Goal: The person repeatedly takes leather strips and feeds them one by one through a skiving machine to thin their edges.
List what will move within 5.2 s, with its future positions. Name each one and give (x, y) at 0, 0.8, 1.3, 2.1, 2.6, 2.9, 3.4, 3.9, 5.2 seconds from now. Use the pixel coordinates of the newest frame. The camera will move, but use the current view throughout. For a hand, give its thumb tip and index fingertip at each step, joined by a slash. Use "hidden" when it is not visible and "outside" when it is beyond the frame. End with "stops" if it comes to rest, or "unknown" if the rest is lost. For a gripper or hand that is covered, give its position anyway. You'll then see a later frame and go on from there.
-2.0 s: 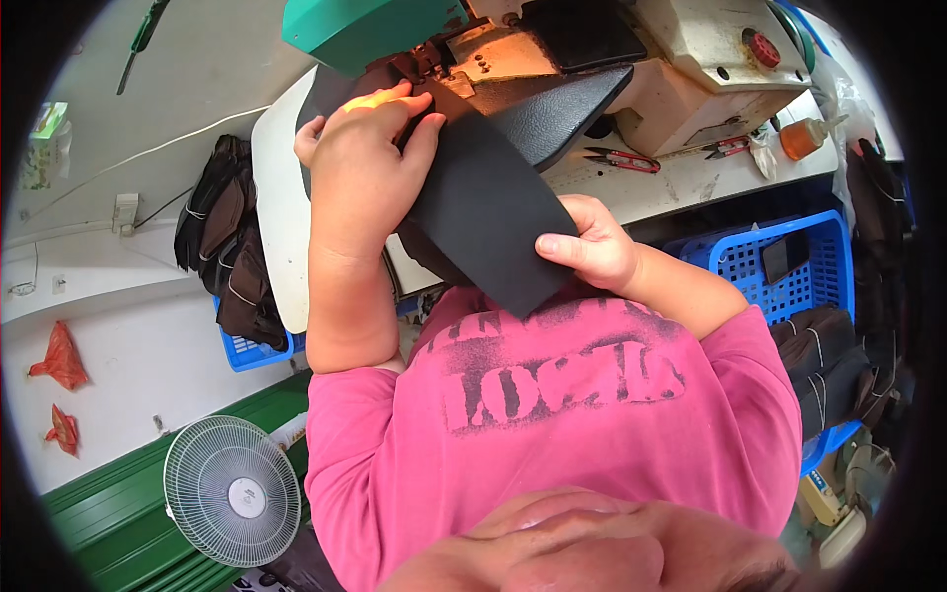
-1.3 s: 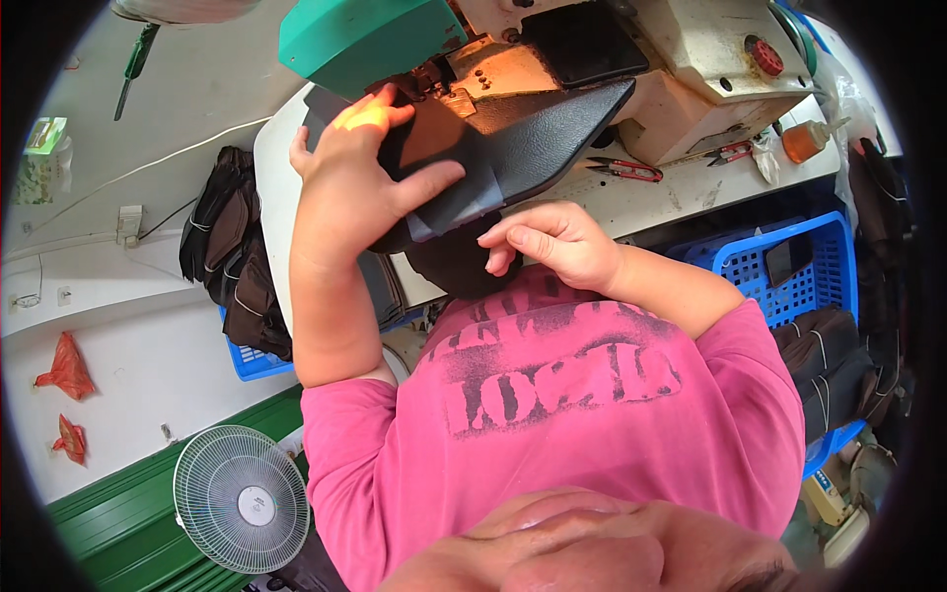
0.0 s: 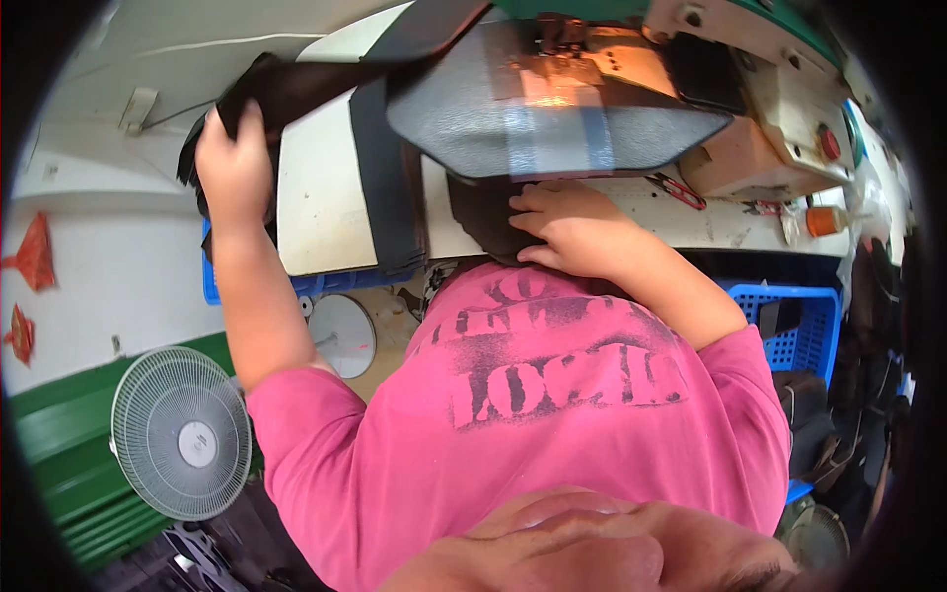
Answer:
black and brown leather strip: (348, 77) (369, 163) (363, 143) stops
black and brown leather strip: (485, 215) (485, 215) (488, 244) (543, 218) (562, 204) (562, 196) (569, 175) (572, 150) (451, 19)
left hand: (254, 103)/(255, 87) (387, 242)/(398, 209) (474, 257)/(464, 217) (526, 116)/(536, 86) (544, 108)/(543, 72) (545, 104)/(540, 66) (545, 111)/(541, 71) (541, 113)/(537, 77) (476, 34)/(470, 18)
right hand: (534, 257)/(524, 226) (547, 234)/(527, 219) (530, 250)/(512, 240) (567, 326)/(543, 307) (588, 315)/(556, 299) (585, 307)/(558, 293) (592, 282)/(562, 256) (599, 232)/(558, 214) (558, 231)/(532, 219)

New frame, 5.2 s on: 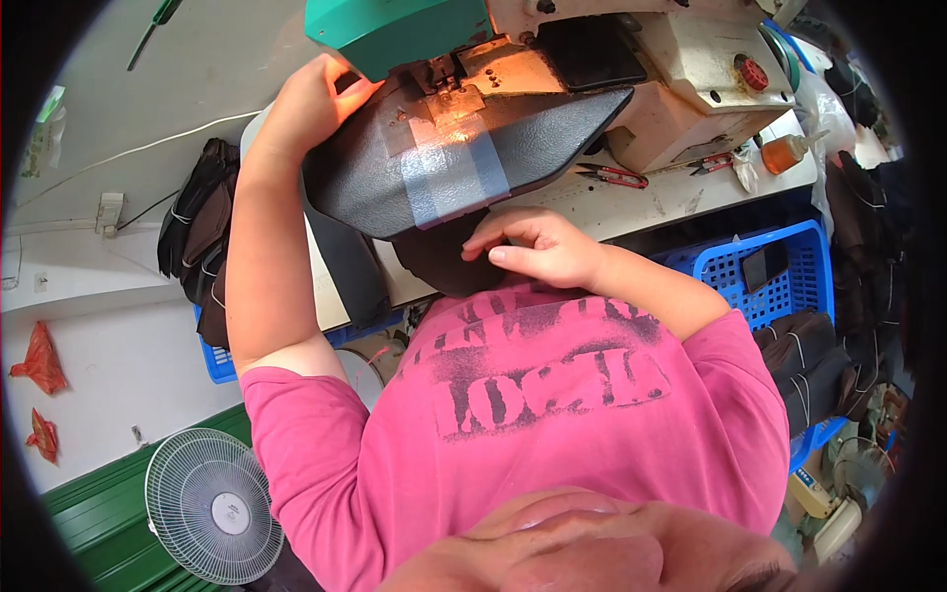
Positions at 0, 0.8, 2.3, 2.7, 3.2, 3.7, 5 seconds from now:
black and brown leather strip: (349, 81) (213, 268) (296, 201) stops
black and brown leather strip: (441, 259) (441, 259) (426, 288) (409, 250) (462, 250) (471, 236) (470, 175)
left hand: (378, 87)/(372, 71) (105, 279)/(103, 272) (415, 306)/(405, 291) (373, 201)/(351, 166) (439, 144)/(426, 111) (449, 135)/(429, 108) (453, 150)/(434, 117)
right hand: (493, 254)/(468, 248) (474, 267)/(473, 252) (465, 294)/(455, 289) (471, 332)/(461, 321) (514, 316)/(476, 300) (521, 311)/(489, 300) (507, 232)/(491, 252)

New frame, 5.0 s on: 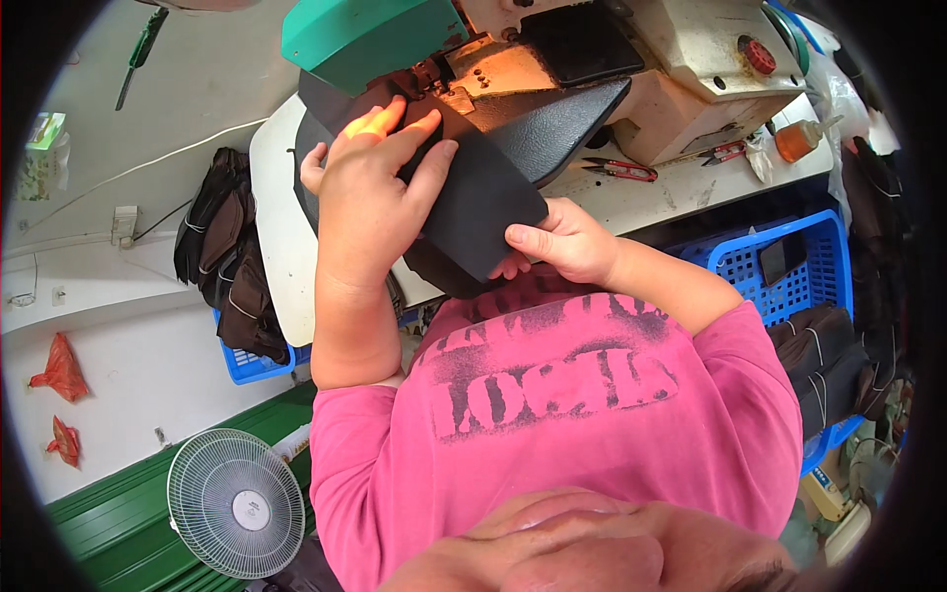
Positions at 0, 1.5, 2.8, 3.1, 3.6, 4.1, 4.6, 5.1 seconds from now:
black and brown leather strip: (466, 178) (315, 202) (254, 240) (194, 186) (325, 236) (298, 206) stops
black and brown leather strip: hidden (433, 258) (433, 258) (433, 258) (433, 258) (440, 267) (420, 245) (459, 234)
left hand: (448, 153)/(428, 120) (303, 316)/(293, 282) (183, 264)/(170, 265) (113, 192)/(108, 194) (376, 298)/(376, 272) (433, 289)/(419, 268) (361, 154)/(358, 136) (436, 148)/(421, 113)
right hand: (507, 234)/(492, 254) (493, 280)/(473, 260) (491, 273)/(493, 268) (480, 255)/(474, 247) (480, 234)/(472, 225) (468, 273)/(451, 264) (476, 316)/(472, 304) (502, 300)/(485, 292)

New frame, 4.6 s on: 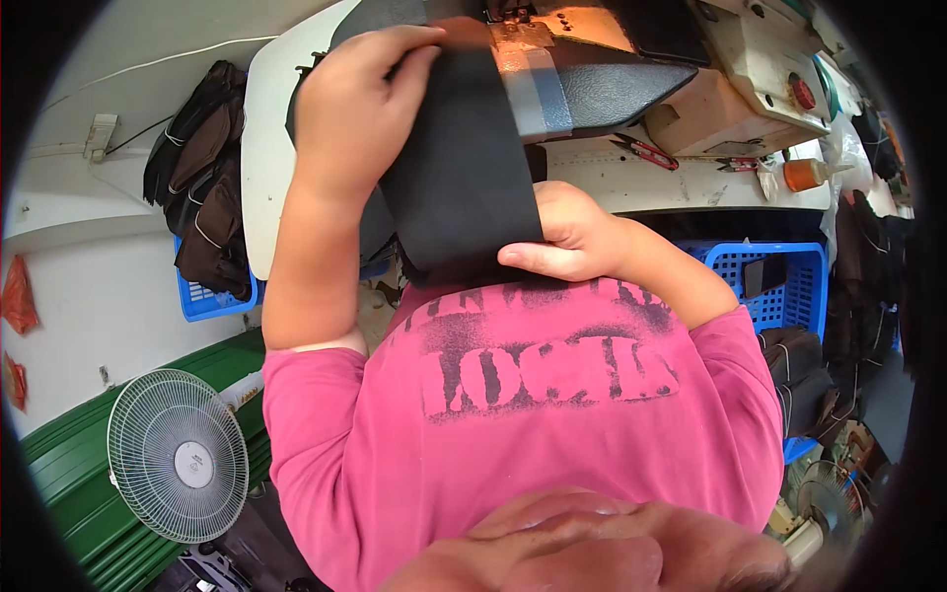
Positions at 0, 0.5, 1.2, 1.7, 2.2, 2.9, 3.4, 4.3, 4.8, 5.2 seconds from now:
black and brown leather strip: (462, 163) (504, 161) (515, 146) (524, 124) (512, 116) (462, 49) (405, 10) (363, 192) (302, 165) (349, 176)
black and brown leather strip: hidden hidden hidden (530, 235) (530, 235) (511, 230) (469, 209) (483, 182) stops
left hand: (426, 52)/(428, 34) (501, 71)/(493, 36) (511, 68)/(480, 33) (500, 71)/(471, 34) (496, 71)/(472, 37) (468, 51)/(458, 26) (423, 5)/outside (294, 178)/(394, 167) (266, 103)/(266, 95) (322, 111)/(283, 107)
right hand: (503, 254)/(497, 241) (533, 242)/(513, 232) (545, 234)/(528, 222) (550, 208)/(531, 199) (538, 196)/(514, 184) (532, 200)/(504, 191) (528, 206)/(500, 191) (410, 284)/(390, 284) (373, 256)/(352, 194) (487, 266)/(447, 246)

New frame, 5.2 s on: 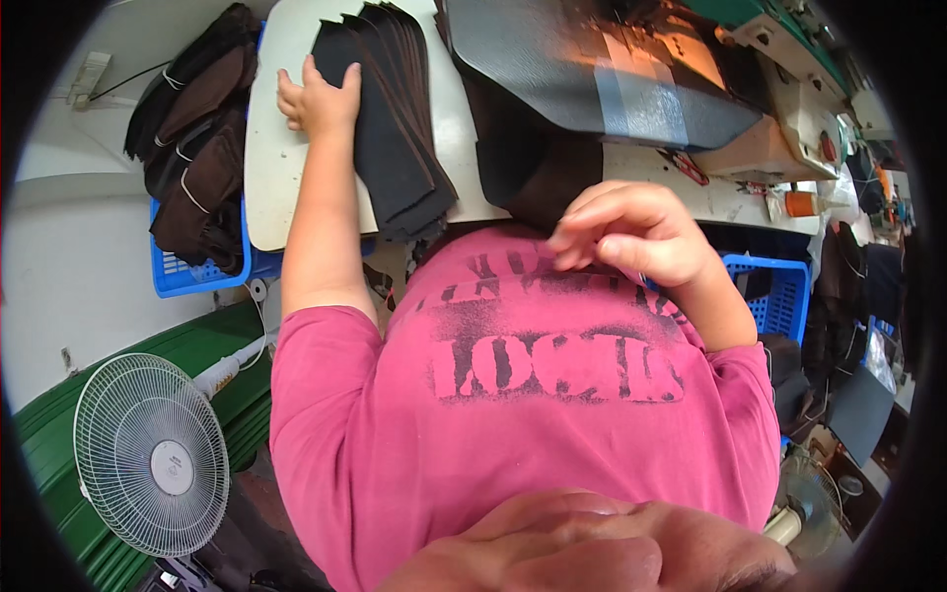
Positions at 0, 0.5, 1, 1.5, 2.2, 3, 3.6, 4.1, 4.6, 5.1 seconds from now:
black and brown leather strip: (382, 141) (370, 56) stops
black and brown leather strip: (547, 175) (552, 185) (637, 221) (572, 127) (610, 193) (615, 185) (624, 156) (619, 134) (590, 84) (538, 11)
left hand: (361, 66)/(316, 55) (523, 235)/(524, 197) (611, 221)/(608, 117) (562, 131)/(572, 67) (618, 89)/(614, 36) (632, 84)/(626, 37) (625, 78)/(616, 38) (620, 80)/(614, 48) (615, 109)/(593, 40) (579, 41)/outside
right hand: (596, 256)/(560, 230) (595, 228)/(579, 184) (652, 224)/(681, 201) (568, 248)/(563, 237) (641, 283)/(618, 269) (644, 275)/(622, 260) (657, 247)/(636, 229) (661, 208)/(633, 194) (649, 174)/(616, 174) (641, 181)/(614, 176)

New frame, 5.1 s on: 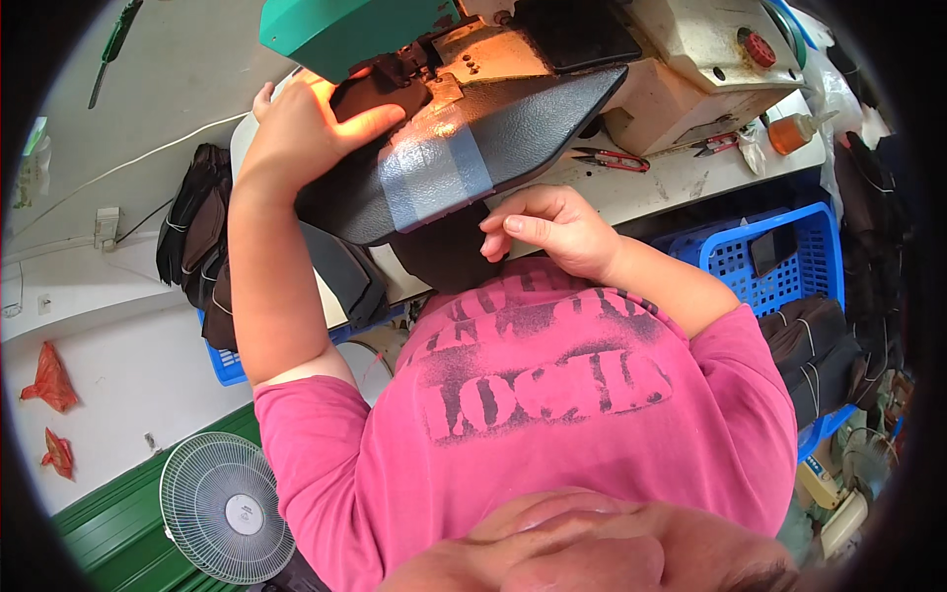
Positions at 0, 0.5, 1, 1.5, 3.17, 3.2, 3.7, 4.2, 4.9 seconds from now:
black and brown leather strip: (370, 96) (312, 143) (305, 307) (289, 259) (274, 235) stops
black and brown leather strip: (444, 255) (444, 255) (444, 255) (444, 255) (457, 360) (451, 351) (435, 260) (455, 248) (464, 230)
left hand: (391, 119)/(354, 78) (339, 176)/(327, 117) (268, 271)/(346, 248) (259, 192)/(251, 190) (397, 404)/(386, 437) (379, 383)/(368, 414) (378, 152)/(396, 128) (409, 127)/(403, 101) (421, 128)/(407, 97)
right hand: (507, 224)/(482, 231) (491, 242)/(459, 248) (383, 355)/(370, 350) (363, 308)/(343, 259) (471, 274)/(415, 268) (473, 292)/(423, 290) (495, 363)/(473, 353) (503, 333)/(479, 330) (515, 321)/(500, 313)

